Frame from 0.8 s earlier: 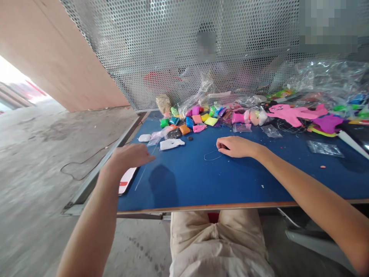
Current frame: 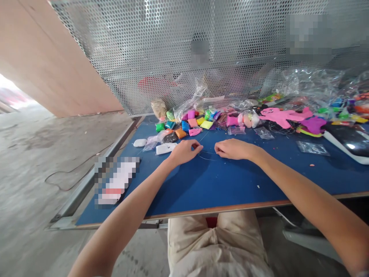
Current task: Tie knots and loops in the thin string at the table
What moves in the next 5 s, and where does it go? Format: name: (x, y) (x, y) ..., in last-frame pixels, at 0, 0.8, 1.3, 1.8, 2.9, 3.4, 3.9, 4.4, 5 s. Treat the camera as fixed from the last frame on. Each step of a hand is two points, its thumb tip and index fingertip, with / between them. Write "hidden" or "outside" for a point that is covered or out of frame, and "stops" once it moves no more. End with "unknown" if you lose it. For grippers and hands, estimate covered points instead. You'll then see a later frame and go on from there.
thin clear string: (209, 158) (212, 169) (210, 149) (210, 144) (207, 152) (205, 156) (205, 154) (206, 148) (206, 150)
left hand: (202, 147)/(200, 148) (204, 156)/(200, 156) (207, 153)/(207, 151) (206, 146)/(206, 142) (203, 142)/(203, 140) (202, 144)/(204, 142) (205, 141)/(205, 141) (205, 142)/(207, 146) (207, 148)/(206, 154)
right hand: (221, 153)/(220, 154) (213, 161)/(219, 161) (219, 143)/(215, 147) (217, 144)/(213, 146) (207, 146)/(207, 144) (206, 148)/(209, 149) (210, 140)/(211, 142) (210, 143)/(209, 146) (210, 147)/(209, 150)

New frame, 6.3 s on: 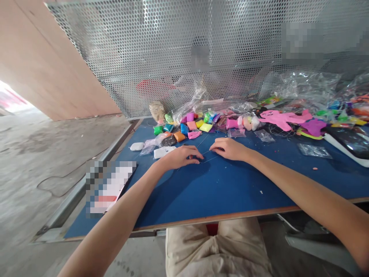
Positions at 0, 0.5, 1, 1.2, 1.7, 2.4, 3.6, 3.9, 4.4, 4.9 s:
left hand: (200, 162)/(204, 160) (202, 166)/(203, 168) (205, 153)/(203, 153) (207, 151)/(204, 151) (204, 145)/(203, 152) (202, 144)/(202, 150) (199, 140)/(197, 150) (199, 141)/(197, 150) (205, 146)/(198, 157) (202, 145)/(205, 148)
right hand: (214, 150)/(209, 152) (214, 151)/(209, 153) (210, 155)/(206, 154) (210, 151)/(209, 151) (210, 148)/(209, 151) (211, 145)/(210, 147) (211, 149)/(208, 150) (211, 142)/(215, 150) (209, 149)/(211, 157) (213, 146)/(213, 154)

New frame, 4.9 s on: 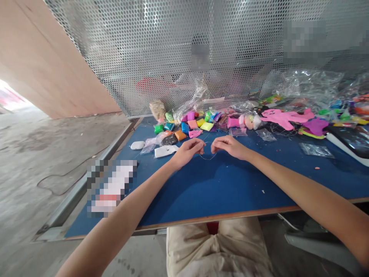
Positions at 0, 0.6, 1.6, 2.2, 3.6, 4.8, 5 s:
left hand: (204, 144)/(206, 148) (204, 155)/(206, 156) (202, 146)/(204, 146) (204, 166)/(203, 164) (210, 149)/(207, 157) (203, 142)/(204, 146) (205, 144)/(205, 148)
right hand: (214, 145)/(214, 153) (216, 147)/(216, 152) (215, 154)/(207, 146) (214, 157)/(213, 160) (212, 152)/(213, 157) (211, 147)/(205, 144) (211, 148)/(206, 146)

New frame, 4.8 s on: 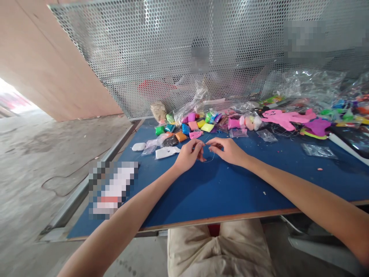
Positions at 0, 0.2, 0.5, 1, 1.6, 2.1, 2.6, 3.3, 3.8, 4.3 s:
thin clear string: (209, 156) (209, 156) (209, 157) (211, 157) (211, 158) (212, 155) (209, 149) stops
left hand: (203, 144)/(204, 148) (205, 145)/(206, 149) (205, 146)/(206, 149) (204, 151)/(206, 148) (203, 152)/(204, 151) (203, 150)/(204, 151) (202, 143)/(201, 141) (205, 145)/(205, 143) (205, 146)/(205, 146) (207, 159)/(210, 157)
right hand: (211, 148)/(206, 146) (211, 149)/(207, 148) (211, 148)/(206, 146) (212, 148)/(207, 150) (211, 152)/(207, 154) (215, 145)/(211, 146) (216, 143)/(213, 144) (215, 143)/(210, 143) (217, 143)/(212, 145) (219, 152)/(219, 153)

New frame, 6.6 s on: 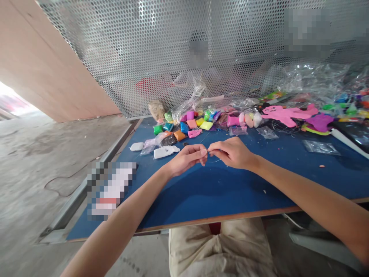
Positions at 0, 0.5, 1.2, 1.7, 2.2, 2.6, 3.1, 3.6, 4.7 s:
left hand: (207, 151)/(205, 159) (205, 151)/(208, 158) (209, 160)/(206, 161) (210, 159)/(207, 157) (209, 156)/(207, 153) (205, 156)/(208, 154) (202, 153)/(203, 153) (208, 152)/(211, 155) (209, 158)/(208, 153)
right hand: (213, 154)/(208, 151) (212, 152)/(210, 150) (213, 154)/(211, 155) (214, 150)/(212, 153) (213, 149)/(212, 151) (211, 148)/(211, 152) (211, 148)/(212, 152) (215, 144)/(215, 148) (212, 152)/(212, 154)

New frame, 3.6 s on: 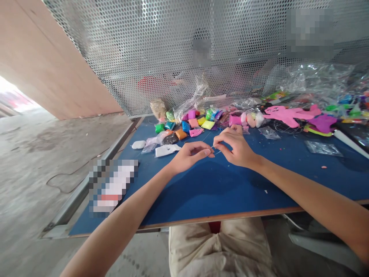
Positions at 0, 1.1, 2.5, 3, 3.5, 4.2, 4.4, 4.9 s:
thin clear string: (216, 152) (213, 158) (210, 154) (212, 147) (212, 145) (211, 141) (209, 137) (211, 154)
left hand: (210, 151)/(213, 154) (211, 157)/(210, 152) (208, 150)/(211, 155) (210, 161)/(212, 158) (212, 159)/(210, 157) (210, 151)/(209, 149) (208, 150)/(207, 151) (211, 158)/(208, 158)
right hand: (217, 143)/(217, 147) (214, 151)/(214, 153) (216, 152)/(212, 155) (219, 156)/(211, 160) (217, 157)/(212, 157) (217, 151)/(213, 151) (215, 148)/(211, 150) (213, 154)/(210, 154)

